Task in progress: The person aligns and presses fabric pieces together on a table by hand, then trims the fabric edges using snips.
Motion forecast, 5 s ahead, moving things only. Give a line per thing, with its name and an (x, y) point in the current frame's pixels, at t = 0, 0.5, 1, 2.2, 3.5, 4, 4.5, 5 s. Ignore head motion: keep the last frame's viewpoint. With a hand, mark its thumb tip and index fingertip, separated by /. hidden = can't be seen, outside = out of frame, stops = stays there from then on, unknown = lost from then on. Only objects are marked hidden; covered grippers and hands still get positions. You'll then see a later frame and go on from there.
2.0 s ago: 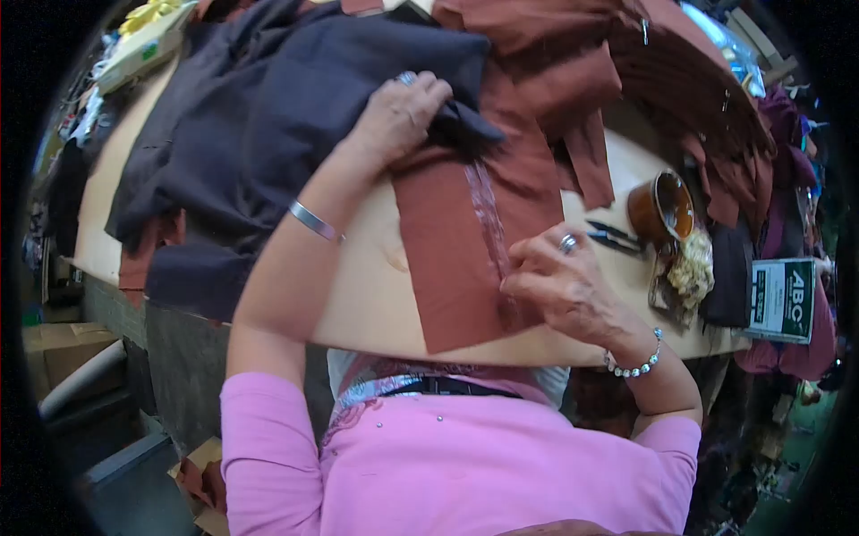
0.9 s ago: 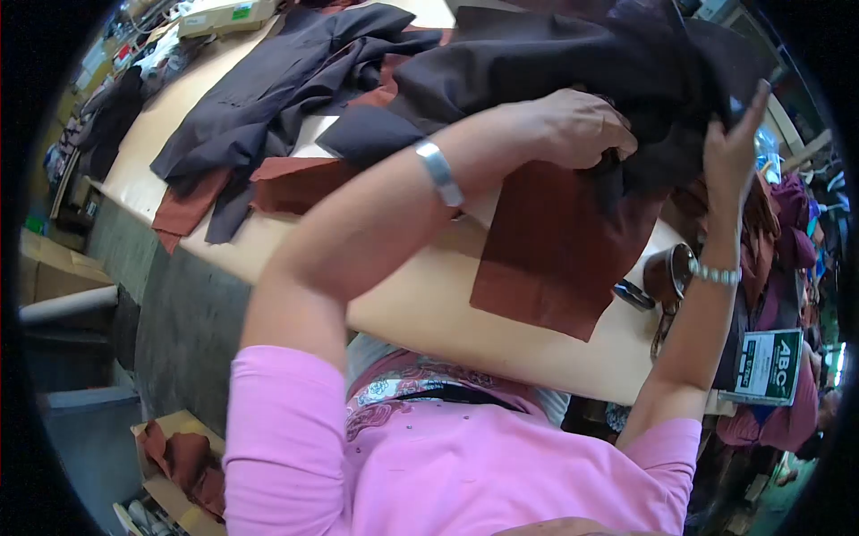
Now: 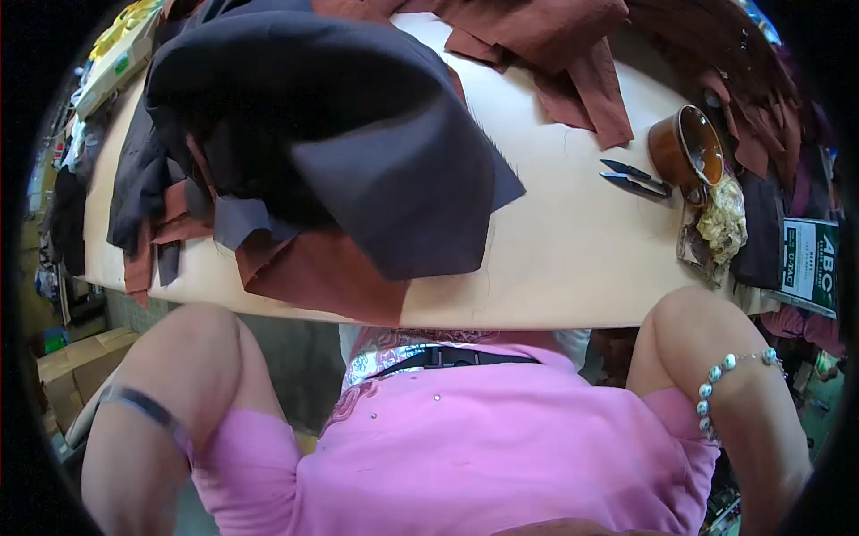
rust-brown garment piece with dark navy lining: (336, 161) (336, 161) (336, 161) (347, 121) (335, 120) (344, 100) (282, 108) (379, 91)

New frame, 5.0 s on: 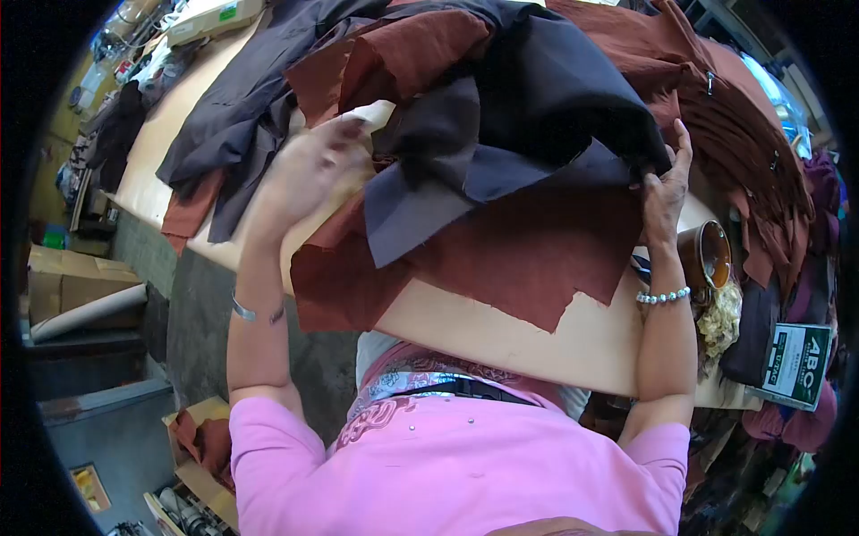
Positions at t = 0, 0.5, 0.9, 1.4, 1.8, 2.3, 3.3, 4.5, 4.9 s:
rust-brown garment piece with dark navy lining: (490, 154) (519, 133) (550, 119) (553, 114) (549, 115) (549, 112) (388, 201) (429, 190) (451, 145)
left hand: (347, 153)/(353, 126) (441, 202)/(454, 155) (526, 180)/(535, 180) (545, 165)/(530, 153) (519, 150)/(510, 138) (498, 124)/(512, 106) (363, 111)/(347, 89) (348, 141)/(375, 118) (426, 103)/(492, 76)
right hand: (643, 172)/(674, 123) (509, 263)/(493, 193) (589, 168)/(617, 125) (601, 166)/(621, 126) (601, 165)/(616, 129) (612, 164)/(622, 128) (514, 237)/(514, 168) (637, 201)/(633, 139) (591, 266)/(606, 199)

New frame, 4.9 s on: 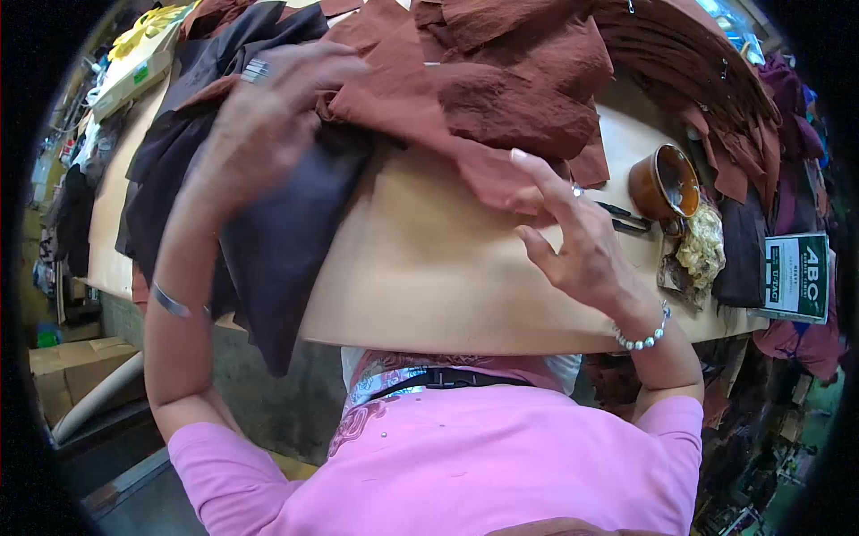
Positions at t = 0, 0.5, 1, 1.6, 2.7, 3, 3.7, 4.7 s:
rust-brown garment piece with dark navy lining: (336, 147) (317, 139) (298, 128) (305, 113) (327, 138) (339, 140) (341, 146) (347, 144)
left hand: (304, 114)/(357, 63) (359, 213)/(373, 176) (340, 227)/(348, 202) (319, 90)/(346, 66) (330, 151)/(322, 125) (384, 200)/(378, 167) (421, 210)/(425, 172) (450, 259)/(479, 231)
right hand: (528, 227)/(519, 150) (526, 99)/(513, 38) (490, 122)/(485, 87) (390, 71)/outside (421, 85)/(377, 51) (415, 87)/(388, 43) (472, 135)/(462, 74) (537, 188)/(541, 122)

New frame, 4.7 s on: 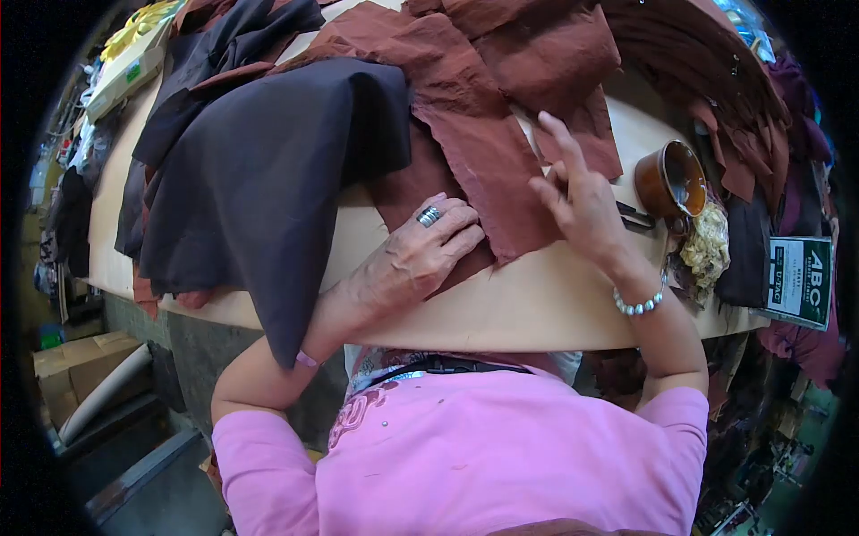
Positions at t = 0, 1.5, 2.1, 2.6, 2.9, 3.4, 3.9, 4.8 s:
left hand: (450, 257)/(480, 229) (443, 247)/(481, 217) (453, 247)/(488, 217) (458, 249)/(501, 232) (444, 219)/(481, 193) (425, 192)/(461, 163) (451, 233)/(489, 213) (427, 196)/(455, 168)
right hand: (540, 183)/(546, 116) (536, 185)/(535, 123) (548, 175)/(541, 114) (539, 154)/(529, 101) (539, 156)/(529, 103) (519, 127)/(512, 71) (522, 146)/(510, 90) (510, 135)/(494, 86)

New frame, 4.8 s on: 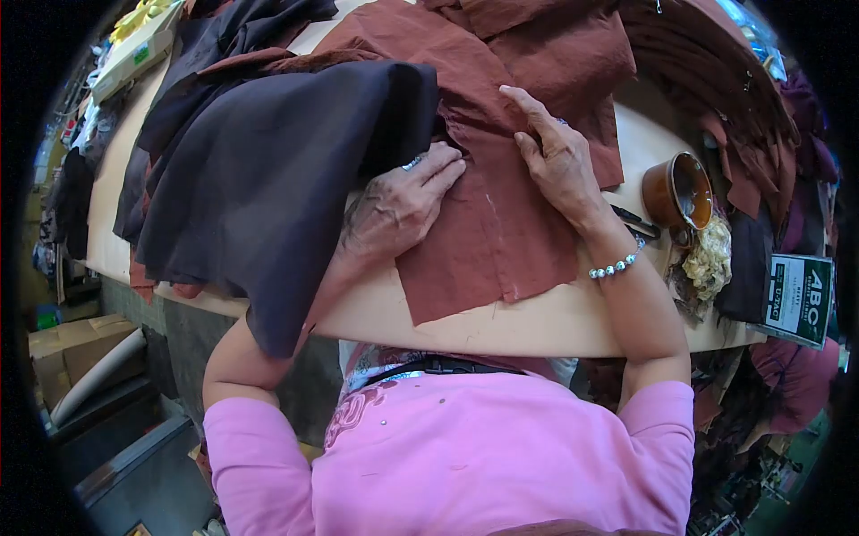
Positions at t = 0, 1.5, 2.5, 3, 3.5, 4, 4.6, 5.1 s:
left hand: (433, 194)/(463, 167) (428, 172)/(460, 153) (426, 178)/(458, 151) (422, 173)/(452, 146) (424, 151)/(450, 139) (434, 83)/(439, 63) (383, 93)/(415, 66) (363, 90)/(403, 69)
right hand: (521, 137)/(507, 86) (509, 116)/(496, 67) (501, 98)/(498, 46) (489, 100)/(493, 37) (483, 165)/(467, 130) (474, 178)/(460, 149) (474, 173)/(459, 143) (474, 173)/(453, 132)

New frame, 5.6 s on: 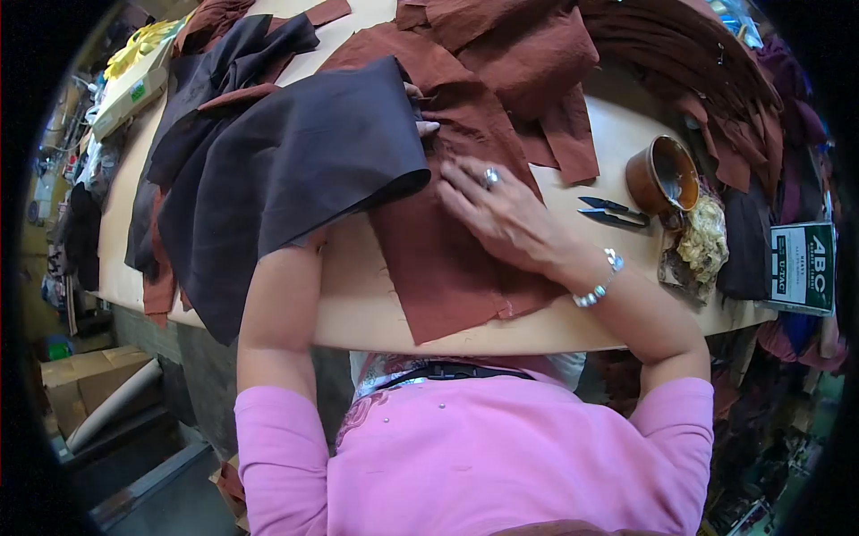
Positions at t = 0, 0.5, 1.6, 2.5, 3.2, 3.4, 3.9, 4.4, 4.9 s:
rust-brown garment piece with dark navy lining: (356, 161) (368, 162) (397, 167) (376, 156) (367, 166) (372, 166) (375, 167) (387, 151) (384, 162)
left hand: (408, 124)/(415, 97) (403, 120)/(410, 98) (395, 106)/(427, 94) (345, 76)/(385, 77) (316, 79)/(364, 63) (315, 77)/(353, 56) (322, 88)/(355, 60) (307, 75)/(300, 48) (419, 154)/(391, 95)
right hand: (465, 216)/(452, 188) (506, 293)/(488, 271) (560, 295)/(556, 240) (579, 191)/(575, 170) (459, 170)/(436, 148) (462, 171)/(438, 151) (485, 218)/(454, 199) (636, 205)/(644, 165) (668, 214)/(686, 183)

